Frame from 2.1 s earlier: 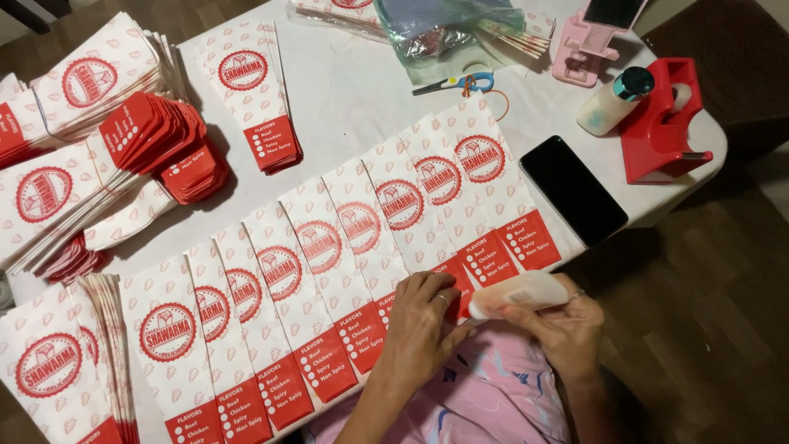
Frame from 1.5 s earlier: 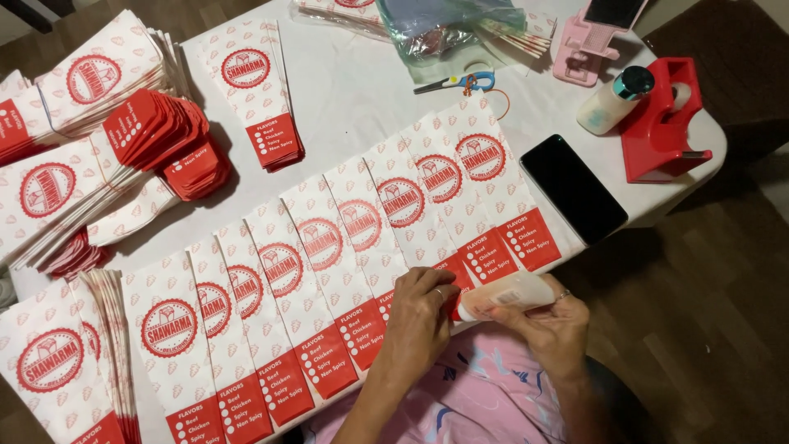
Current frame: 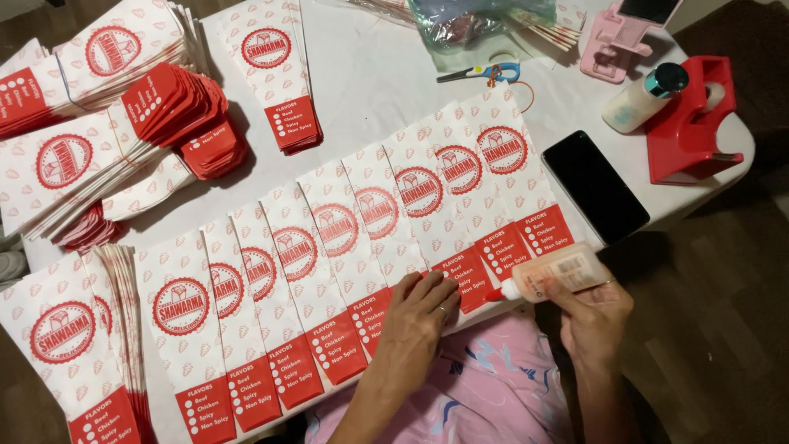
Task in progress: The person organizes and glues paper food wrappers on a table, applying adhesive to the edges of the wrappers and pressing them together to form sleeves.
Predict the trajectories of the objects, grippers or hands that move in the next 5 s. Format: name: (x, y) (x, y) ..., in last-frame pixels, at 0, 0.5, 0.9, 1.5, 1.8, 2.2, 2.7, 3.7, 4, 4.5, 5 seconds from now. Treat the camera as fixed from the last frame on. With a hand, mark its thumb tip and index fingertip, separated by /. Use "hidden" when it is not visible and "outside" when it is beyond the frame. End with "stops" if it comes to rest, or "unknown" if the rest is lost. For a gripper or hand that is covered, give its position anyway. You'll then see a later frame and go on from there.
glue bottle with red nozzle: (555, 273) (560, 277) (501, 296) (504, 297) (485, 305) (497, 299) (545, 287) (420, 321) (451, 309) (420, 322) (475, 299)
left hand: (454, 305)/(459, 294) (416, 320)/(423, 305) (427, 335)/(421, 311) (428, 328)/(420, 308) (416, 319)/(422, 306) (416, 320)/(424, 302) (420, 322)/(430, 298) (388, 362)/(381, 326) (386, 351)/(380, 328) (367, 354)/(379, 324) (358, 350)/(360, 330)
right hand: (545, 283)/(567, 257) (557, 286)/(570, 254) (487, 309)/(503, 282) (489, 312)/(507, 291) (471, 321)/(487, 302) (482, 313)/(499, 290) (539, 298)/(554, 260) (409, 340)/(423, 319) (437, 327)/(446, 309) (412, 338)/(426, 321) (462, 312)/(479, 285)

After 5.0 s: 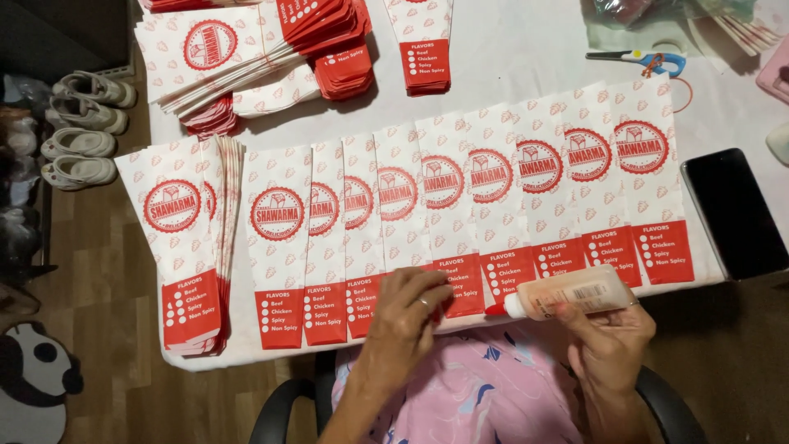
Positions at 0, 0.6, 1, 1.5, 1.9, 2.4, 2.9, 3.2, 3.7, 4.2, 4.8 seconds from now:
glue bottle with red nozzle: (571, 294) (464, 304) (490, 301) (461, 309) (512, 299) (429, 307) (422, 309) (442, 305) (421, 315) (457, 295) (364, 317)
left hand: (438, 308)/(449, 288) (415, 337)/(410, 300) (415, 325)/(409, 301) (402, 316)/(410, 300) (391, 315)/(404, 296) (364, 340)/(361, 313) (366, 340)/(359, 312) (363, 330)/(360, 313) (345, 324)/(359, 313) (319, 324)/(325, 311) (315, 354)/(309, 323)
right hand: (554, 302)/(577, 281) (449, 322)/(464, 301) (481, 316)/(490, 305) (448, 327)/(467, 308) (451, 305)/(446, 282) (419, 325)/(433, 307) (411, 328)/(430, 306) (434, 322)/(450, 301) (413, 334)/(435, 301) (447, 309)/(463, 301) (357, 339)/(373, 308)

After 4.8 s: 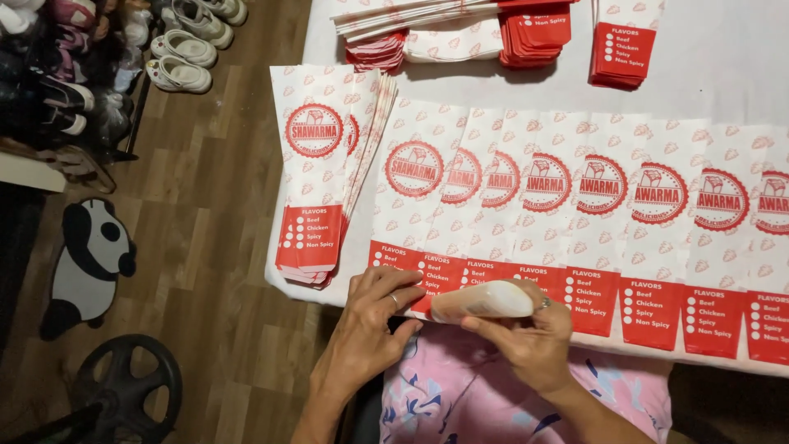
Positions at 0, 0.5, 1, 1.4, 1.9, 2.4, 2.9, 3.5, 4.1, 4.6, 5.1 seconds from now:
glue bottle with red nozzle: (480, 302) (517, 305) (472, 303) (529, 307) (463, 292) (429, 282) (454, 290) (458, 292) (509, 291) (522, 311) (489, 309)
left hand: (420, 323)/(424, 291) (428, 313)/(422, 290) (408, 298)/(423, 289) (398, 293)/(415, 284) (373, 295)/(376, 275) (361, 309)/(375, 274) (366, 294)/(373, 276) (356, 295)/(374, 275) (347, 290)/(372, 273) (420, 308)/(421, 279) (410, 297)/(419, 270)
right hand: (467, 322)/(492, 296) (502, 321)/(527, 309) (459, 321)/(486, 294) (513, 317)/(539, 309) (443, 309)/(467, 290) (410, 302)/(432, 276) (433, 309)/(457, 288) (436, 309)/(462, 290) (487, 302)/(510, 296) (505, 323)/(534, 313) (476, 321)/(504, 306)

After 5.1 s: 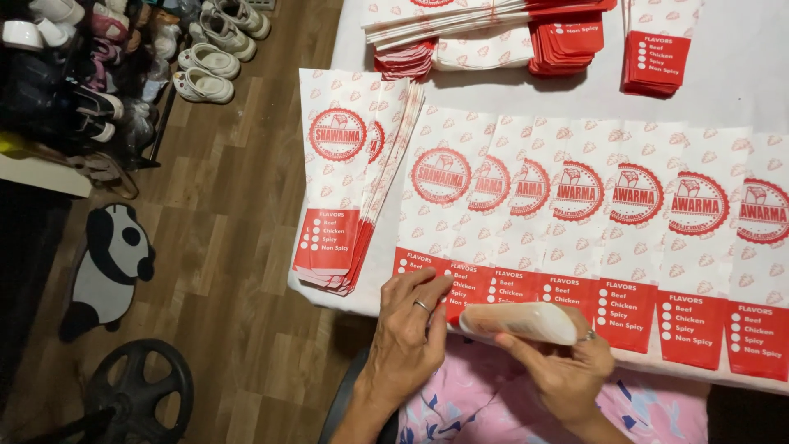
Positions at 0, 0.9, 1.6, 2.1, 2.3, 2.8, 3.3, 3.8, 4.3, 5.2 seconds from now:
glue bottle with red nozzle: (515, 322) (675, 322) outside outside outside outside stops
left hand: (438, 306)/(449, 279) (449, 307)/(461, 291) (535, 310)/(499, 328) (648, 319)/(601, 325) (725, 365)/(701, 364) outside outside outside outside outside
right hand: (504, 333)/(534, 319) (717, 335)/(702, 307) outside outside outside outside outside outside outside outside

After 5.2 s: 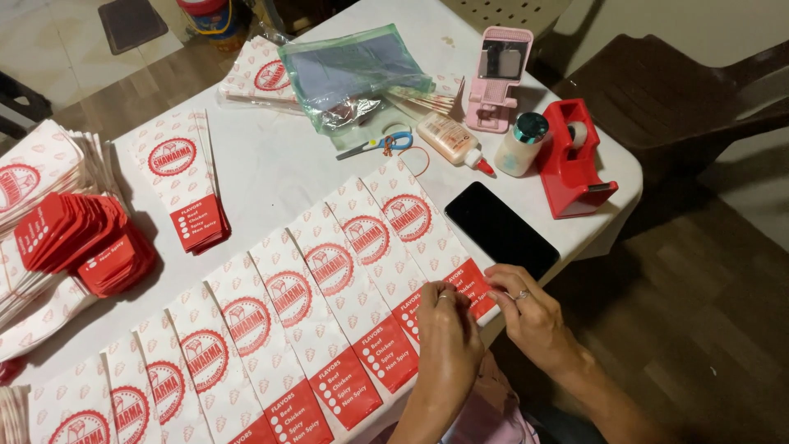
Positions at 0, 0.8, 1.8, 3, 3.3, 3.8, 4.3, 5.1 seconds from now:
left hand: (467, 313)/(469, 305) (453, 316)/(465, 309) (470, 311)/(474, 305) (483, 307)/(474, 304) (466, 310)/(477, 304) (460, 328)/(474, 303) (463, 324)/(473, 297) (531, 411)/(485, 409)
right hand: (496, 290)/(488, 281) (490, 294)/(485, 283) (497, 293)/(492, 286) (492, 295)/(494, 288) (500, 292)/(494, 287) (498, 291)/(494, 286) (496, 292)/(494, 285) (535, 299)/(531, 299)

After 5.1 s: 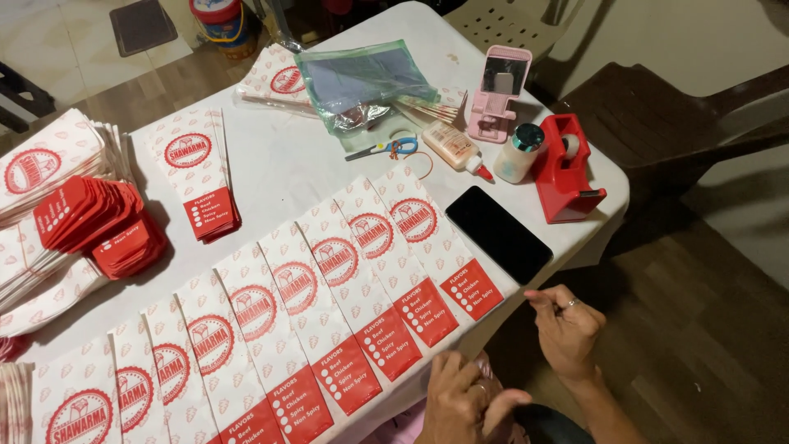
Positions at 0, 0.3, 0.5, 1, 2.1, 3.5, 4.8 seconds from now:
left hand: (529, 393)/(485, 393) (518, 374)/(497, 349) (515, 369)/(496, 341) (493, 368)/(490, 359) (435, 350)/(432, 328) (432, 338)/(429, 327) (413, 361)/(431, 347)
right hand: (533, 293)/(530, 293) (522, 327)/(507, 317) (525, 319)/(513, 313) (520, 312)/(507, 305) (463, 329)/(450, 317) (454, 321)/(455, 313) (457, 314)/(452, 306)

